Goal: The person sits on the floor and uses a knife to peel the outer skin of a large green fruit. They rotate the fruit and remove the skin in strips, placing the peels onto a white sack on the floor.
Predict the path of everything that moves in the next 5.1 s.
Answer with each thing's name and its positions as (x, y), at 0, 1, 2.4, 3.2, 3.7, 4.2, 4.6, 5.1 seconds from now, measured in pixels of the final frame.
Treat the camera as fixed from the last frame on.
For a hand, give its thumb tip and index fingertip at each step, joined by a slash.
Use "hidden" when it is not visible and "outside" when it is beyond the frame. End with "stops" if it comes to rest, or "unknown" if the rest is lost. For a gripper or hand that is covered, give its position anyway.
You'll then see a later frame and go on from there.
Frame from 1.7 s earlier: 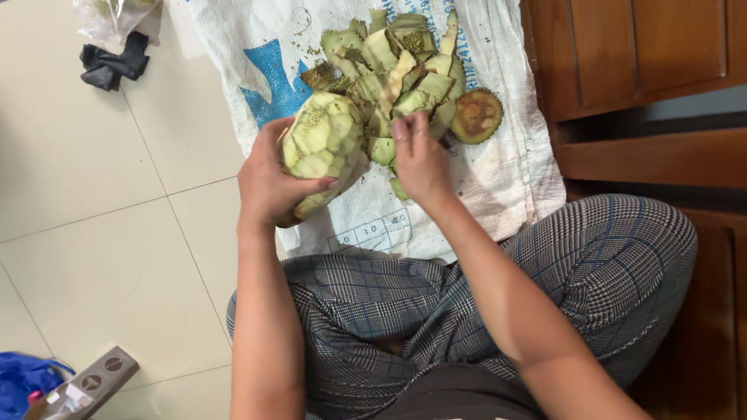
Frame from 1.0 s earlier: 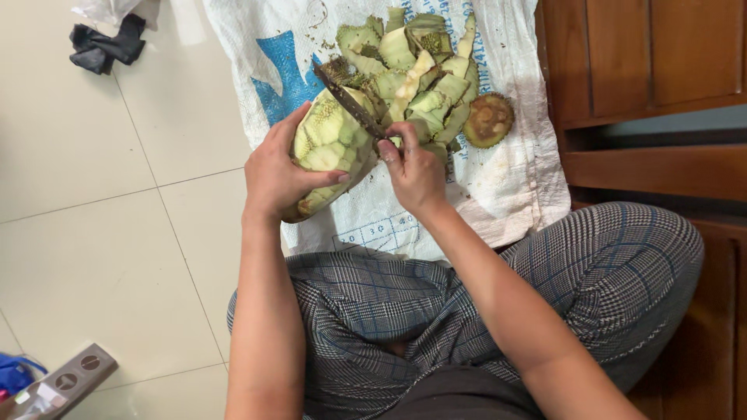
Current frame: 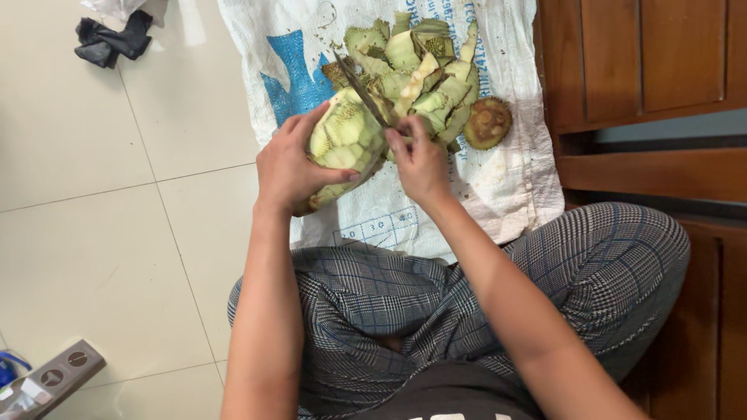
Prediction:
knife with wooden handle: (375, 110) (391, 115) (392, 113) (369, 121) (362, 109) (368, 124) (367, 116) (391, 135)
left hand: (355, 180)/(324, 105) (353, 185)/(326, 107) (354, 177)/(322, 104) (347, 163)/(311, 99) stops
right hand: (388, 130)/(399, 126) (397, 126)/(401, 135) (399, 118)/(408, 127) (382, 148)/(394, 147) (367, 132)/(381, 133) (377, 148)/(388, 149) (374, 142)/(386, 144) (393, 141)/(398, 144)

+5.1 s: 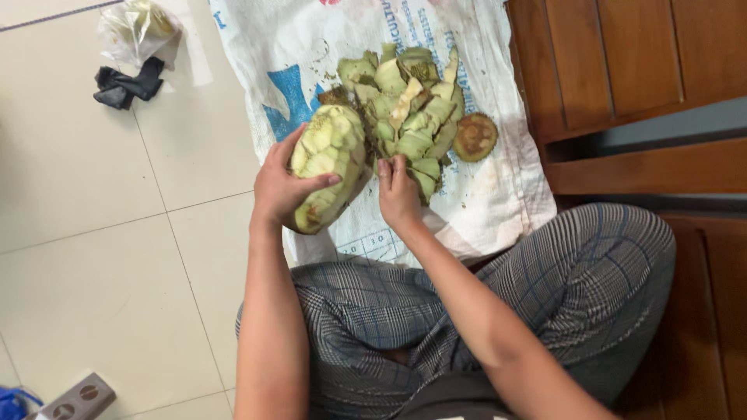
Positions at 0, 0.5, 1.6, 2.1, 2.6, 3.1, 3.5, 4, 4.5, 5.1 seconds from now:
large green jackfruit: (328, 166) (329, 166) (351, 182) (359, 170) (354, 177) (372, 183) (368, 182) (367, 174) (370, 172) (372, 169)
knife with wooden handle: (378, 152) (389, 124) (394, 150) (410, 134) (398, 133) (410, 135) (403, 139) (397, 118) (371, 152) (369, 153)
left hand: (338, 181)/(303, 124) (304, 151)/(269, 122) (358, 213)/(326, 177) (313, 172)/(324, 155) (336, 191)/(323, 142) (383, 214)/(333, 147) (377, 188)/(330, 146) (393, 171)/(321, 148) (395, 185)/(339, 157) (395, 183)/(342, 161)
right hand: (380, 157)/(386, 160) (387, 133)/(392, 131) (355, 165)/(381, 159) (382, 140)/(387, 147) (383, 150)/(385, 155) (409, 158)/(396, 160) (384, 162)/(401, 131) (415, 133)/(427, 130) (383, 165)/(387, 143) (378, 167)/(382, 148)

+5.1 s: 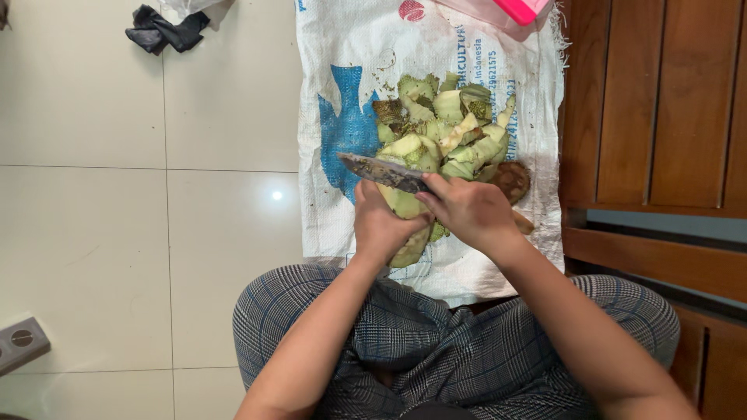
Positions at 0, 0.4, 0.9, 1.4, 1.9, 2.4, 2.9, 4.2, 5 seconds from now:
knife with wooden handle: (414, 182) (410, 172) (429, 162) (483, 159) (421, 191) (424, 190) (432, 184) (437, 170) (446, 161)
left hand: (428, 216)/(378, 179) (431, 217)/(370, 164) (429, 219)/(368, 161) (430, 219)/(365, 162) (430, 216)/(377, 175) (428, 218)/(380, 181) (429, 221)/(371, 169) stops
right hand: (421, 199)/(429, 180) (420, 187)/(430, 170) (432, 178)/(441, 174) (474, 151)/(471, 159) (429, 208)/(437, 189) (431, 207)/(438, 189) (438, 201)/(454, 191) (436, 182)/(455, 178) (446, 173)/(464, 169)

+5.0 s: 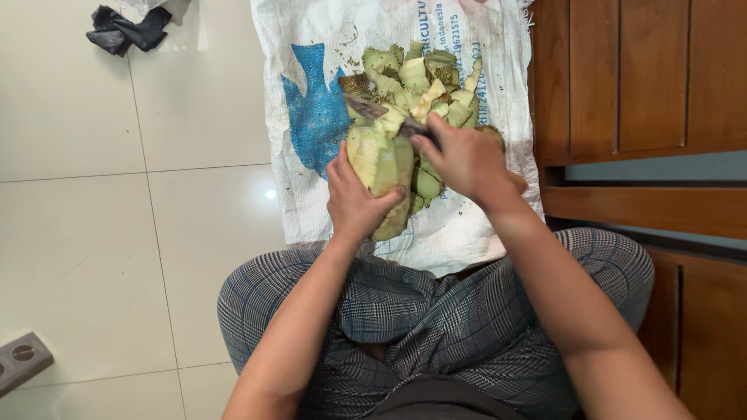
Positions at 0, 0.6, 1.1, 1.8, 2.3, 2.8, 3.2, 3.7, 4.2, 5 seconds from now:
large green jackfruit: (381, 173) (362, 167) (350, 164) (352, 163) (357, 163) (366, 145) (362, 142) (362, 138) (365, 140) (364, 148)
knife with wooden handle: (414, 129) (449, 135) (396, 124) (390, 131) (397, 140) (375, 135) (374, 139) (386, 136) (383, 133) (395, 123)
left hand: (402, 191)/(338, 141) (368, 178)/(330, 138) (340, 176)/(308, 135) (371, 208)/(306, 136) (353, 206)/(320, 137) (391, 167)/(332, 148) (389, 167)/(329, 143) (388, 171)/(322, 134) (390, 174)/(320, 130) (391, 175)/(322, 128)
right hand: (415, 141)/(434, 136) (462, 120)/(443, 140) (404, 129)/(400, 132) (376, 144)/(386, 158) (392, 151)/(392, 157) (376, 149)/(391, 132) (384, 153)/(394, 138) (395, 149)/(405, 129) (388, 145)/(400, 131) (397, 136)/(417, 129)

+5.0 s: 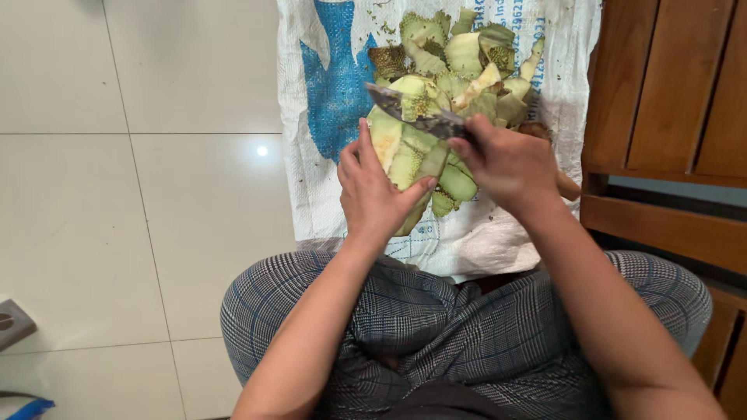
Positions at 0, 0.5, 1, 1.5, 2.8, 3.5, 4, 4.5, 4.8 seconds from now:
knife with wooden handle: (446, 125) (453, 111) (444, 98) (486, 119) (484, 100) (500, 98) (407, 190) (412, 185) (414, 181)
pale green piece of peel: (414, 98) (423, 95) (429, 84) (317, 94) (354, 88) hidden hidden hidden hidden
left hand: (432, 184)/(356, 121) (432, 185)/(359, 121) (430, 187)/(361, 124) (421, 200)/(352, 116) (366, 92)/(350, 85) (401, 216)/(334, 118) (422, 203)/(366, 145) (421, 198)/(357, 145) (421, 198)/(349, 141)
right hand: (448, 142)/(472, 135) (453, 126)/(475, 126) (443, 103)/(459, 104) (498, 126)/(501, 146) (450, 129)/(464, 104) (488, 119)/(520, 94) (415, 207)/(428, 183) (419, 203)/(431, 177) (419, 196)/(431, 171)

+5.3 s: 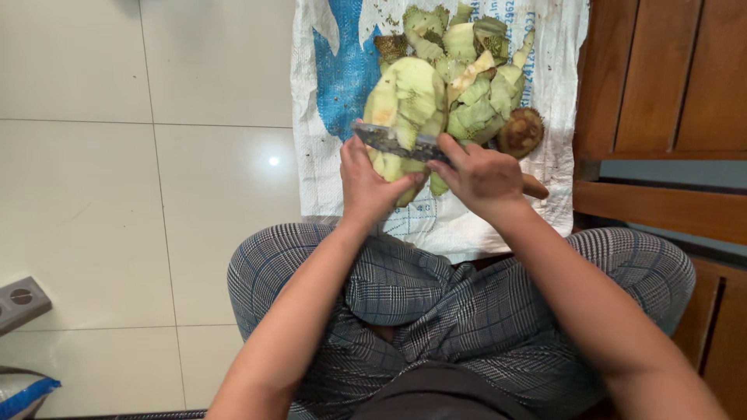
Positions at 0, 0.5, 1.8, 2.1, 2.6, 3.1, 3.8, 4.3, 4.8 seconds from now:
knife with wooden handle: (428, 148) (434, 137) (409, 130) (426, 135) (421, 123) (412, 110) (432, 102) (425, 93) (440, 88)
right hand: (429, 165)/(441, 139) (433, 152)/(446, 127) (413, 145)/(425, 120) (432, 149)/(444, 124) (423, 136)/(432, 116) (416, 123)/(433, 107) (431, 115)/(446, 101) (423, 105)/(439, 89) (440, 101)/(453, 95)

